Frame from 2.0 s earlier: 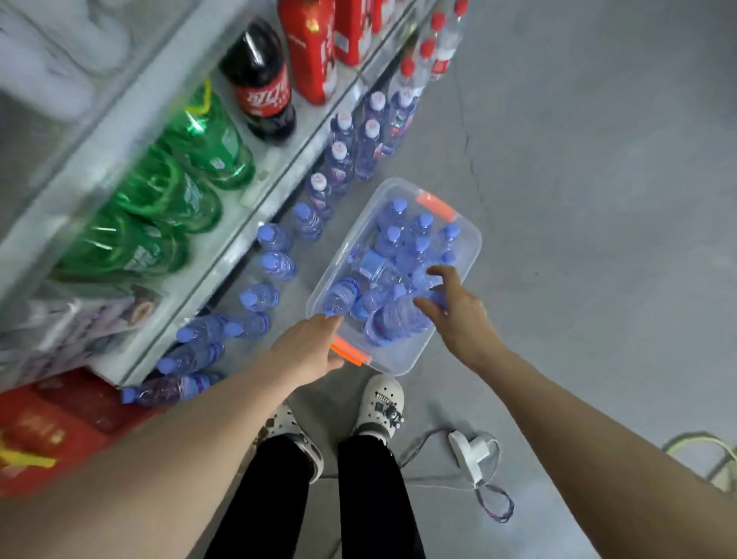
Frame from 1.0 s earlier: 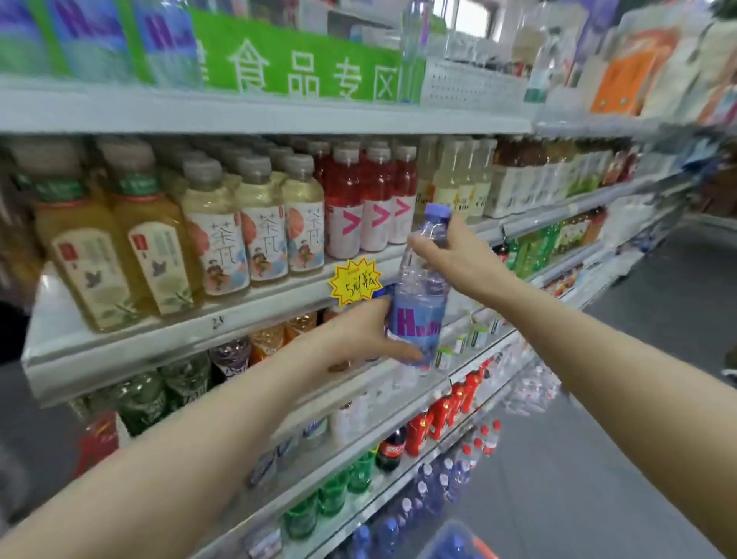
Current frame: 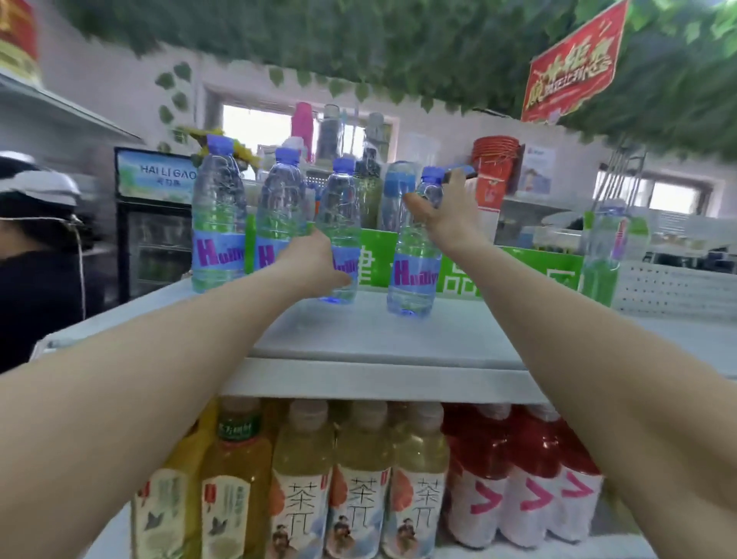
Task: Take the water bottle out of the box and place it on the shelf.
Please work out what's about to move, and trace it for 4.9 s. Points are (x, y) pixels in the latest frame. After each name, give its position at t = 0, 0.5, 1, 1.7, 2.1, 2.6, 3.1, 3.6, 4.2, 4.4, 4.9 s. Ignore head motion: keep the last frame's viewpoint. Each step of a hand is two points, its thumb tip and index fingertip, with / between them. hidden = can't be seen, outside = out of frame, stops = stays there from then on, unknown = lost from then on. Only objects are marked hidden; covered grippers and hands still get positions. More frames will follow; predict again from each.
clear water bottle with blue cap and label: (417, 244) (391, 241) (391, 239) (397, 239) stops
left hand: (351, 273)/(315, 244) (350, 282)/(308, 240) (351, 286)/(314, 248) (409, 299)/(393, 246) outside/(709, 497) outside outside outside outside unknown
right hand: (405, 193)/(437, 185) (383, 192)/(404, 167) (387, 193)/(407, 168) (492, 279)/(504, 243) outside outside outside outside outside outside outside

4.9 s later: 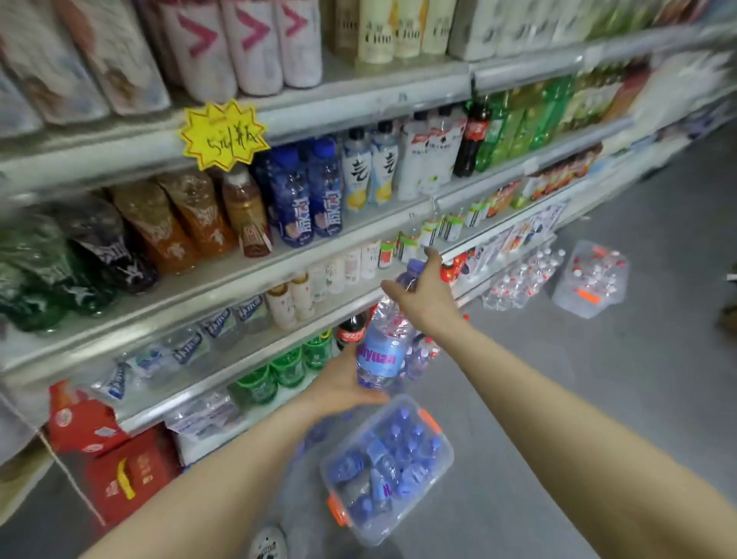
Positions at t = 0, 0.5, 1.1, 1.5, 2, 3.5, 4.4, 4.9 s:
clear water bottle with blue cap and label: (388, 332) outside outside outside outside outside stops
left hand: (392, 403)/(375, 357) (206, 57)/(205, 20) outside outside outside outside (398, 208)/(401, 178) (362, 436)/(368, 416)
right hand: (386, 278)/(421, 249) outside outside outside outside outside (479, 218)/(476, 196) (417, 433)/(415, 416)

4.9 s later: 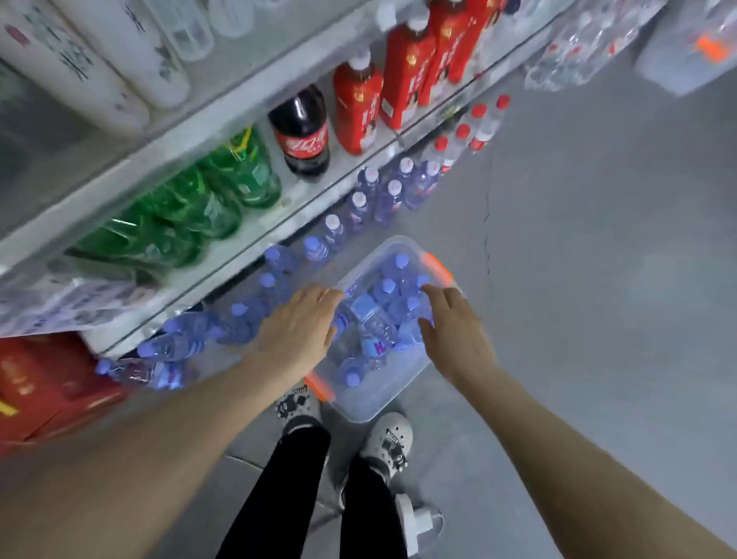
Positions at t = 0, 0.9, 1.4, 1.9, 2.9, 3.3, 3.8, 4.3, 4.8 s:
clear water bottle with blue cap and label: hidden (424, 327) (385, 321) outside hidden hidden hidden hidden hidden
left hand: (331, 331)/(339, 297) (314, 344)/(325, 313) (355, 360)/(349, 304) (592, 225)/(488, 62) unknown
right hand: (427, 320)/(424, 290) (397, 360)/(397, 327) (402, 305)/(416, 311) unknown

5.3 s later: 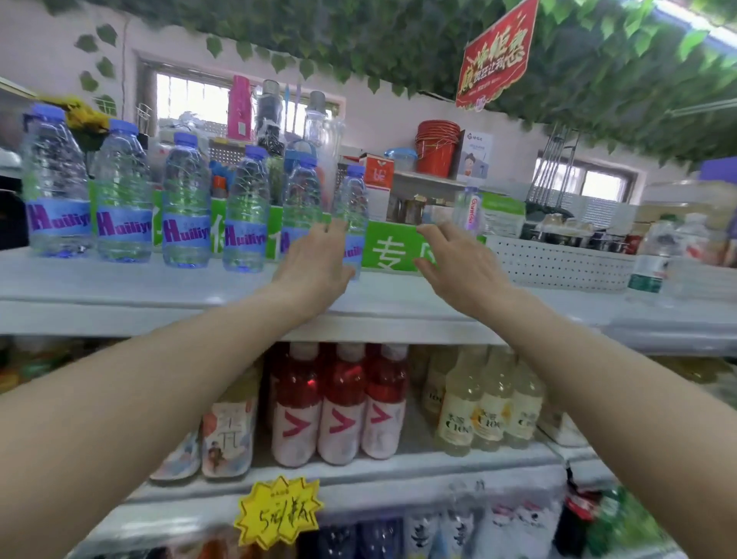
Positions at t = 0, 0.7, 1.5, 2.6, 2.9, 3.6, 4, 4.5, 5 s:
clear water bottle with blue cap and label: hidden hidden hidden outside outside (557, 490) (509, 242) (411, 237) (389, 231)
left hand: (352, 267)/(341, 229) outside outside outside outside outside/(497, 530) (434, 303)/(407, 268) (370, 268)/(347, 258) (358, 270)/(331, 256)
right hand: (415, 256)/(421, 226) outside outside outside outside (554, 415)/(536, 386) (518, 171)/(510, 190) (410, 191)/(419, 186) (389, 193)/(398, 182)

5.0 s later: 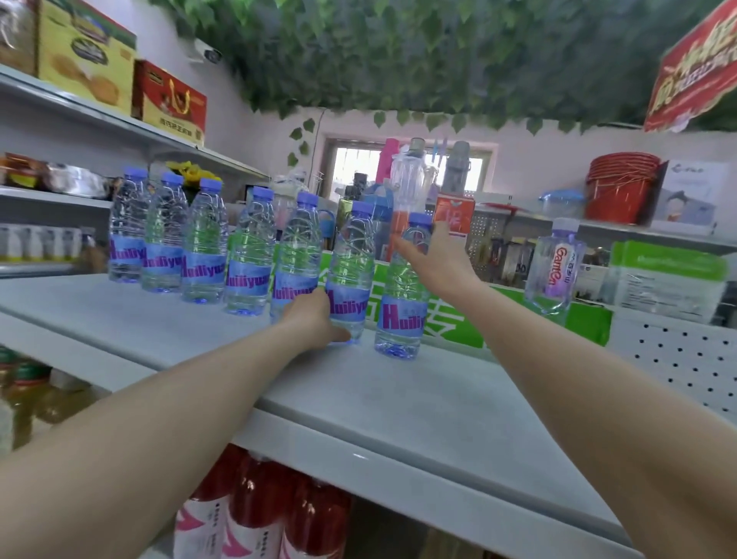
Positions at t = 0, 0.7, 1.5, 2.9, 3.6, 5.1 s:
left hand: (350, 333)/(325, 311) (350, 332)/(325, 310) (279, 360)/(280, 314) unknown
right hand: (395, 237)/(428, 225) (398, 240)/(415, 208) (369, 308)/(392, 259) unknown

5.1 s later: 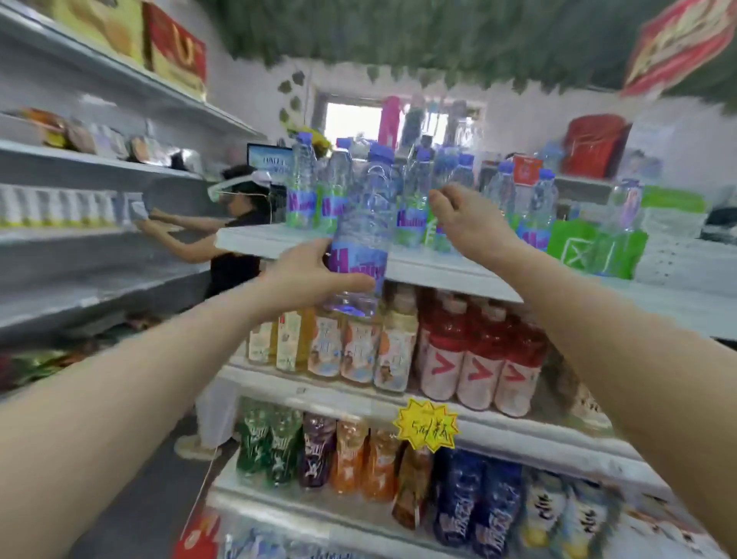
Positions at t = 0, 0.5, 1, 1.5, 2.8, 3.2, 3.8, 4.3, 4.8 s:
clear water bottle with blue cap and label: (363, 234) (287, 165) (290, 182) (292, 182) hidden hidden hidden hidden hidden
left hand: (374, 281)/(359, 262) (300, 200)/(291, 186) (300, 212)/(292, 199) (300, 224)/(285, 201) (530, 390)/(543, 349) outside outside outside outside
right hand: (431, 193)/(431, 206) (339, 152)/(348, 139) (325, 161)/(338, 134) (327, 165)/(339, 134) (592, 443)/(613, 406) outside outside outside outside

